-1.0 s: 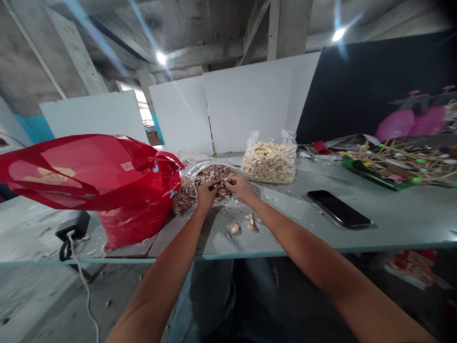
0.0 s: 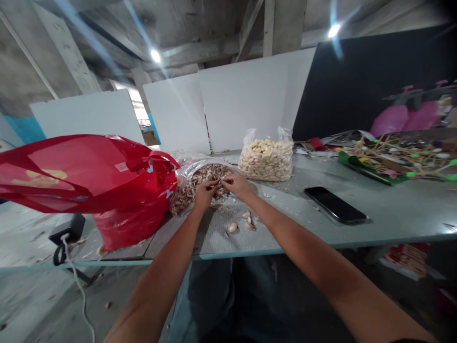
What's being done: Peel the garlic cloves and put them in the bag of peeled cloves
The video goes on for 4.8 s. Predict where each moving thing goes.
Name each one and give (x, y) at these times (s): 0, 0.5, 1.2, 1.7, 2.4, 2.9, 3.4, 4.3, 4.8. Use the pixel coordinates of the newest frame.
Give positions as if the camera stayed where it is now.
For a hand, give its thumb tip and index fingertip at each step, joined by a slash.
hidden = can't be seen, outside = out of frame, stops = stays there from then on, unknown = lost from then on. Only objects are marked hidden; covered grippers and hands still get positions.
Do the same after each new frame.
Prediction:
right hand: (222, 183)/(221, 188) (222, 184)/(223, 186) (221, 183)/(220, 187) (226, 181)/(223, 178) (223, 183)/(223, 187) unknown

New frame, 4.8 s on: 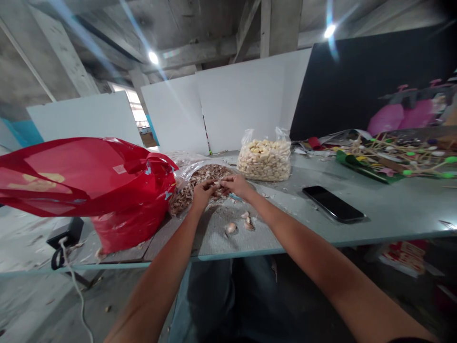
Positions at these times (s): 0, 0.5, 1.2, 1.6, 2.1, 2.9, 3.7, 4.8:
left hand: (221, 185)/(218, 182) (221, 186)/(220, 186) (224, 190)/(222, 189) (222, 192)/(222, 190) (221, 193)/(222, 191) (223, 186)/(221, 186) (222, 185)/(220, 182) (222, 186)/(220, 180)

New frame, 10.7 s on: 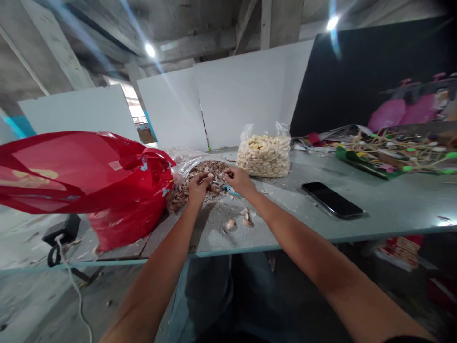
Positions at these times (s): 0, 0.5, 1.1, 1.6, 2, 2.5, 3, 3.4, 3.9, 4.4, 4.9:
left hand: (213, 176)/(210, 176) (213, 178)/(212, 176) (216, 179)/(215, 179) (213, 178)/(213, 178) (216, 178)/(213, 179) (216, 179)/(214, 178) (215, 177)/(214, 177) (216, 178)/(214, 179) (217, 179)/(216, 180) (218, 182)/(218, 180) (218, 185)/(217, 180)
right hand: (225, 176)/(223, 175) (222, 176)/(218, 178) (218, 180)/(217, 180) (217, 179)/(213, 178) (219, 180)/(216, 179) (221, 180)/(220, 180) (222, 174)/(220, 176) (219, 179)/(217, 178) stops

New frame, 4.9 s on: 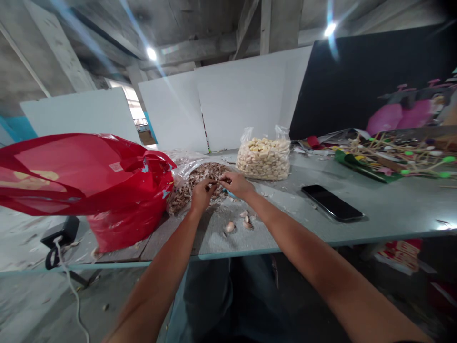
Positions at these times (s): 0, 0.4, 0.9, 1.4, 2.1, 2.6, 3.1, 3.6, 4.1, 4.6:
garlic clove: (217, 182) (217, 182) (252, 137) hidden hidden hidden hidden hidden hidden hidden
small unpeeled garlic clove: (244, 214) (244, 214) (244, 214) (244, 214) (244, 214) (244, 214) (244, 214) (232, 196) (222, 189) (230, 200)
left hand: (218, 187)/(217, 182) (218, 184)/(217, 181) (216, 181)/(218, 190) (218, 182)/(214, 181) (220, 183)/(218, 187) (203, 174)/(206, 186) (207, 176)/(209, 180) (214, 180)/(216, 182) (224, 191)/(223, 185) (220, 184)/(217, 197)
right hand: (220, 182)/(219, 182) (217, 182)/(217, 186) (251, 135)/(250, 142) (215, 177)/(223, 189) (215, 181)/(227, 191) (220, 186)/(216, 186) (243, 213)/(231, 208) (236, 199)/(231, 196) (222, 192)/(223, 192) (230, 200)/(231, 205)

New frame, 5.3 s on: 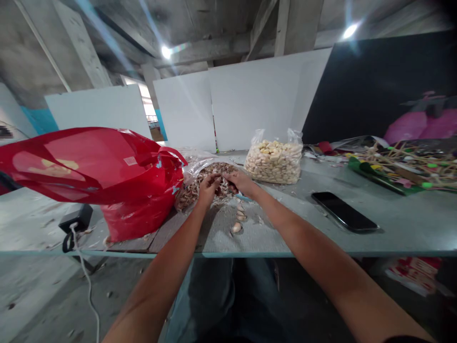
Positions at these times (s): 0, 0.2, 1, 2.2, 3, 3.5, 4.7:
left hand: (222, 178)/(220, 176) (223, 183)/(219, 179) (225, 181)/(219, 175) (213, 172)/(214, 184) (258, 192)/(254, 184) (274, 223)/(255, 210) (270, 262)/(271, 252)
right hand: (222, 172)/(229, 184) (220, 176)/(229, 189) (222, 180)/(232, 191) (226, 180)/(231, 186) (253, 183)/(273, 216) (253, 202)/(273, 250) (268, 233)/(262, 269)

